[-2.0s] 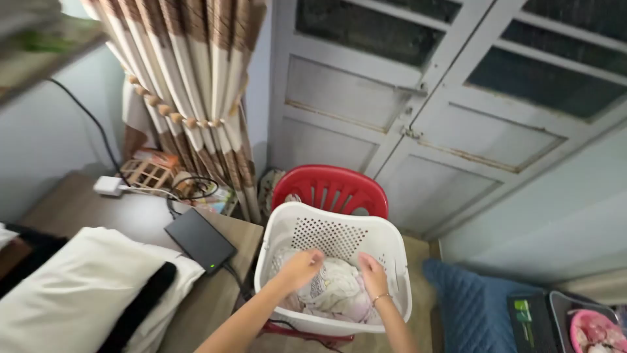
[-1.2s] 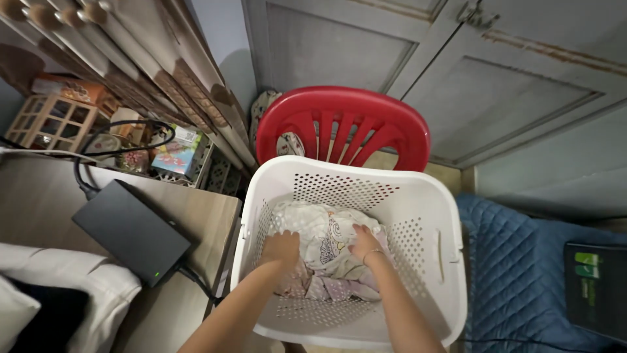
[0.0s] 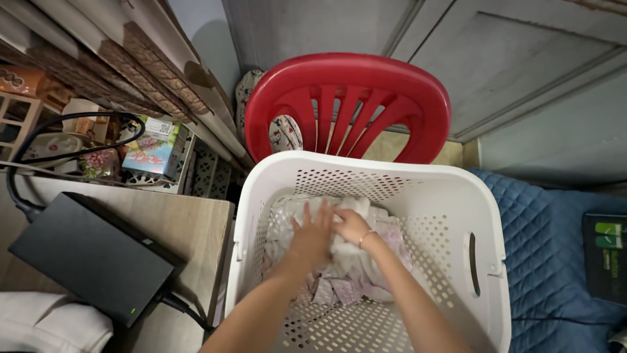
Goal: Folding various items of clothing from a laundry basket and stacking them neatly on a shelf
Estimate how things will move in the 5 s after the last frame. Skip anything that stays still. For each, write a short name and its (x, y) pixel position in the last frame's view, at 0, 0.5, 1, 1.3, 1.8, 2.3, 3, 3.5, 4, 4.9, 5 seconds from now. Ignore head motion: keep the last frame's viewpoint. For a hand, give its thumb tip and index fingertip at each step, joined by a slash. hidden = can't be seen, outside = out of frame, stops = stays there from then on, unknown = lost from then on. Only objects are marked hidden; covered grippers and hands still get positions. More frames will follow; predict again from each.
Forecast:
white long-sleeve shirt with sea creature print: (345, 240) (347, 213) (346, 208) hidden hidden hidden hidden hidden hidden hidden hidden
left hand: (328, 265)/(332, 209) (338, 180)/(332, 174) (335, 151)/(336, 175) unknown
right hand: (322, 225)/(328, 213) (346, 161)/(344, 165) (392, 194)/(392, 147) unknown

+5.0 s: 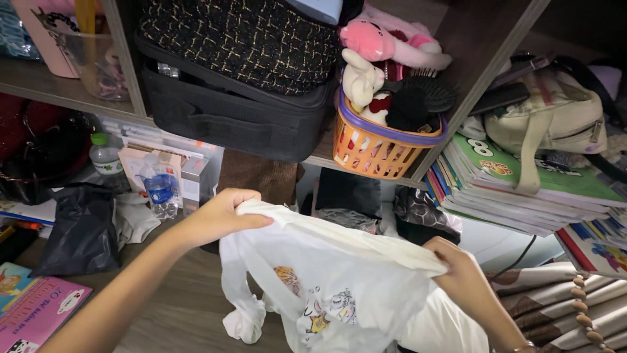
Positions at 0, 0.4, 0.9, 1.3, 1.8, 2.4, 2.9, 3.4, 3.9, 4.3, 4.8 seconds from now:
white long-sleeve shirt with sea creature print: (331, 279) (339, 277) (325, 291) (293, 293) (286, 319) (275, 327) (273, 326) (290, 327) (291, 326) (287, 331) (288, 336)
left hand: (271, 222)/(244, 217) (264, 210)/(236, 215) (224, 234)/(226, 218) (202, 216)/(217, 208) (249, 280)/(251, 274) (172, 323)/(138, 302) (195, 293)/(204, 282) (245, 336)/(254, 326) (257, 326)/(252, 295) (243, 336)/(251, 284) (240, 331)/(247, 279)
right hand: (422, 266)/(419, 266) (453, 239)/(435, 236) (427, 292)/(417, 275) (447, 282)/(432, 261) (337, 302)/(344, 281) (310, 329)/(325, 303) (310, 328)/(326, 303) (311, 326)/(322, 304) (301, 343)/(288, 338) outside/(363, 341) outside

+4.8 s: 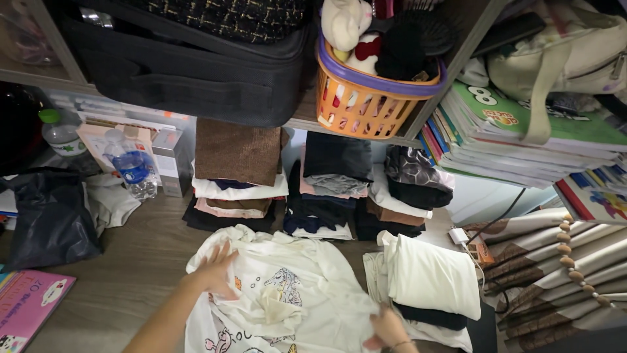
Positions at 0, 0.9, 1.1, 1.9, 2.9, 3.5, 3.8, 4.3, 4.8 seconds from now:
white long-sleeve shirt with sea creature print: (284, 299) (283, 294) (282, 292) (268, 288) (262, 289) (266, 288) (264, 282) (274, 272) (282, 292)
left hand: (233, 301)/(236, 250) (300, 327)/(289, 274) (286, 326)/(281, 269) (276, 324)/(277, 283) (237, 298)/(232, 306) (235, 258)/(221, 244) (216, 237)/(201, 226) (217, 215)/(215, 212) (238, 289)/(244, 272)
right hand: (373, 324)/(376, 318) (357, 268)/(375, 244) (428, 254)/(415, 247) (322, 257)/(314, 251) (341, 263)/(339, 263) (319, 246)/(318, 247) (321, 232)/(323, 243) (342, 227)/(344, 224) (332, 293)/(331, 287)

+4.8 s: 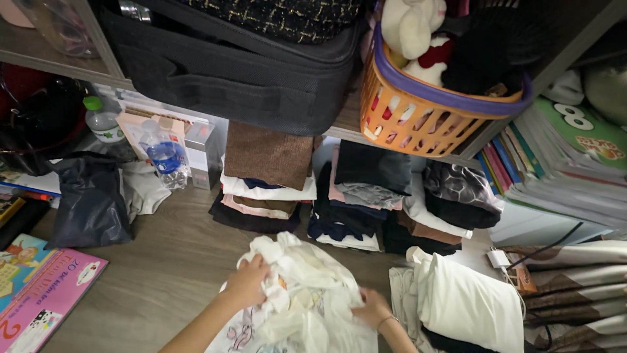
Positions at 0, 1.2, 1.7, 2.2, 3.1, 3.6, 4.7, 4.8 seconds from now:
white long-sleeve shirt with sea creature print: (302, 304) (300, 315) (302, 313) (301, 311) (310, 268) (304, 323) (298, 295) (297, 291)
left hand: (259, 297)/(267, 280) (231, 277)/(243, 272) (262, 276)/(258, 270) (245, 299)/(240, 286) (250, 245)/(247, 232) (218, 296)/(220, 276) (266, 281)/(267, 262) (271, 288)/(270, 263)
right hand: (353, 311)/(353, 304) (373, 314)/(379, 299) (361, 293)/(363, 289) (388, 306)/(383, 303) (376, 277)/(383, 262) (395, 321)/(395, 278) (331, 303)/(339, 276) (326, 303)/(331, 283)

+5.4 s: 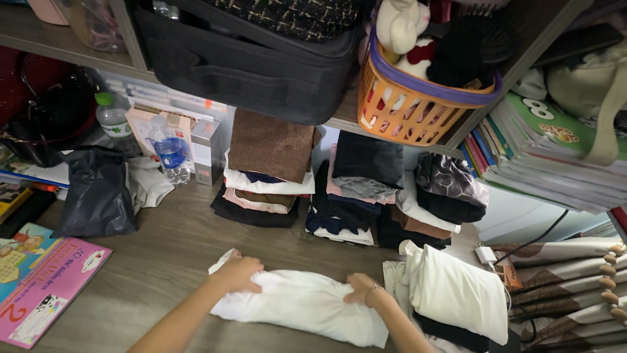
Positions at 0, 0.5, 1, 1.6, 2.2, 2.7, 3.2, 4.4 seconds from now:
white long-sleeve shirt with sea creature print: (301, 302) (300, 278) (299, 282) (302, 279) (302, 268) (300, 267) (290, 279) (314, 281)
left hand: (259, 291)/(255, 278) (259, 303)/(254, 280) (260, 284)/(262, 247) (261, 249)/(254, 248) (282, 292)/(283, 265) (230, 282)/(252, 267) (234, 254)/(212, 246) (295, 266)/(277, 256)
right hand: (345, 300)/(348, 289) (350, 313)/(354, 309) (353, 288)/(355, 266) (362, 265)/(368, 266) (321, 283)/(327, 258) (365, 284)/(361, 272) (361, 256)/(367, 247) (319, 261)/(318, 266)

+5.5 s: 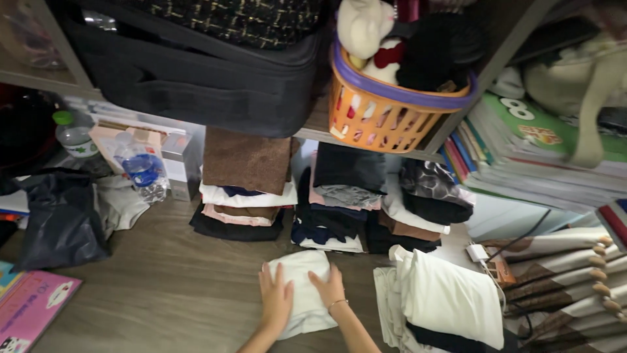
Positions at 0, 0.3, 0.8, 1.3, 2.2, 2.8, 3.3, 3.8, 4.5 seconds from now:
white long-sleeve shirt with sea creature print: (302, 292) (313, 295) (354, 284) (442, 286) (439, 289) (432, 288) (416, 275) stops
left hand: (291, 282)/(280, 264) (295, 268)/(295, 271) (356, 259)/(360, 262) (439, 257)/(418, 231) (471, 295)/(474, 264) (473, 294)/(473, 269) (511, 322)/(529, 300) outside outside
right hand: (309, 272)/(331, 263) (329, 267)/(324, 282) (405, 266)/(375, 262) (490, 279)/(481, 274) (478, 273)/(487, 262) (501, 318)/(495, 280) (517, 322)/(521, 299) outside outside

